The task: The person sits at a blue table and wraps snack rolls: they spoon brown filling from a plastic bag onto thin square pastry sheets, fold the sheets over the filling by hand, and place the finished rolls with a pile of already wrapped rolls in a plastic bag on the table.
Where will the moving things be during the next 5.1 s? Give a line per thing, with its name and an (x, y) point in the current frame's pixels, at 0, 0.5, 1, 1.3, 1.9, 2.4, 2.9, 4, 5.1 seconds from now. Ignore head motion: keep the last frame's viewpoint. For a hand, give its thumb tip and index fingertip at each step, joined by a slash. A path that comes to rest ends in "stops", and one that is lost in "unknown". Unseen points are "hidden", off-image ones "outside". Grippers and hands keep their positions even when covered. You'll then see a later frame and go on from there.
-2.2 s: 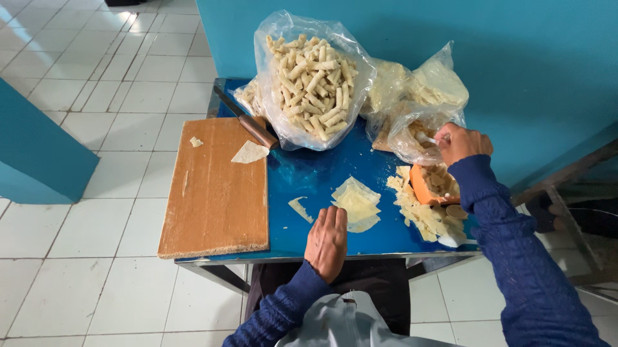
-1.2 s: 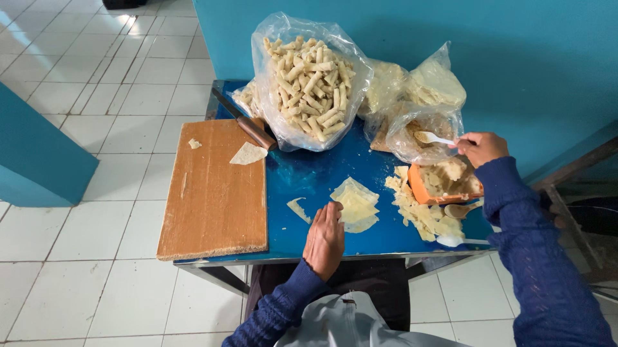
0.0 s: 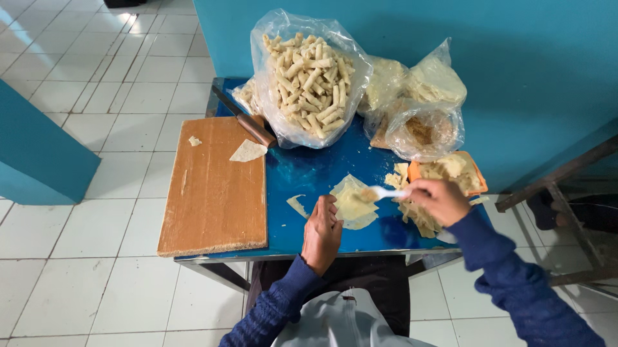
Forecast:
small white plastic spoon: (380, 194) (366, 211) (371, 214) (428, 171) (436, 143) stops
left hand: (338, 221)/(333, 199) (345, 221)/(339, 199) (344, 220)/(339, 199) (350, 229)/(343, 203) (348, 222)/(349, 206) (347, 225)/(350, 211) (349, 216)/(349, 213) (349, 211)/(350, 211) (342, 221)/(357, 212)
right hand: (410, 194)/(404, 194) (390, 211)/(389, 211) (399, 217)/(394, 211) (448, 180)/(443, 177) (398, 233)/(384, 227) (367, 230)/(372, 214) (367, 212)/(365, 211) (360, 217)/(361, 212) (359, 216)/(361, 208)

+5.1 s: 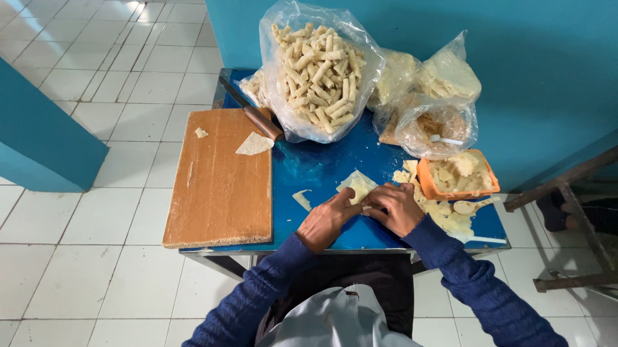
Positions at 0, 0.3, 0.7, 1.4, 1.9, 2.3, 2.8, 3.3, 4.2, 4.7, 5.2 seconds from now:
thin square pastry sheet: (358, 190) (356, 192) (356, 192) (356, 193) (356, 193) (359, 193) (360, 199) (368, 194) (377, 119) hidden hidden
left hand: (347, 216)/(363, 208) (343, 225)/(351, 216) (345, 227)/(354, 213) (336, 224)/(350, 208) (333, 229)/(344, 212) (357, 209)/(358, 198) (353, 209)/(357, 196) (348, 222)/(354, 203) (364, 226)/(367, 208) stops
right hand: (364, 212)/(366, 204) (365, 209)/(364, 203) (365, 208)/(364, 203) (363, 207)/(363, 203) (363, 207)/(363, 203) (364, 205)/(366, 200) (367, 203)/(366, 199) (376, 197)/(357, 176) (381, 119)/(376, 100) (427, 94)/(420, 97) (463, 137)/(461, 137)

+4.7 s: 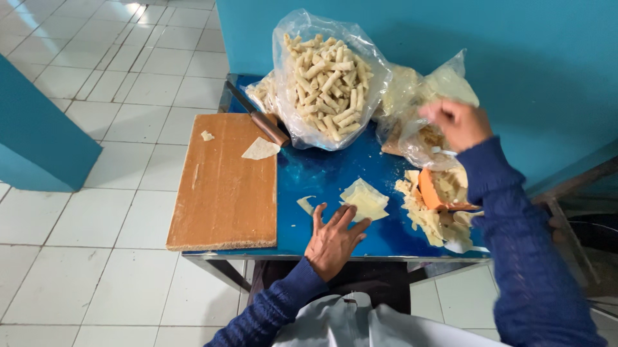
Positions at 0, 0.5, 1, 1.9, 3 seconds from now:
small white plastic spoon: (444, 151) (442, 150) (441, 145) (439, 144) (371, 210)
left hand: (363, 237)/(369, 220) (360, 236)/(367, 221) (358, 236)/(365, 221) (340, 212)/(336, 200) (346, 214)/(343, 199)
right hand: (427, 107)/(420, 110) (459, 151)/(458, 150) (452, 139)/(453, 140) (453, 153)/(451, 150) (397, 216)/(395, 208)

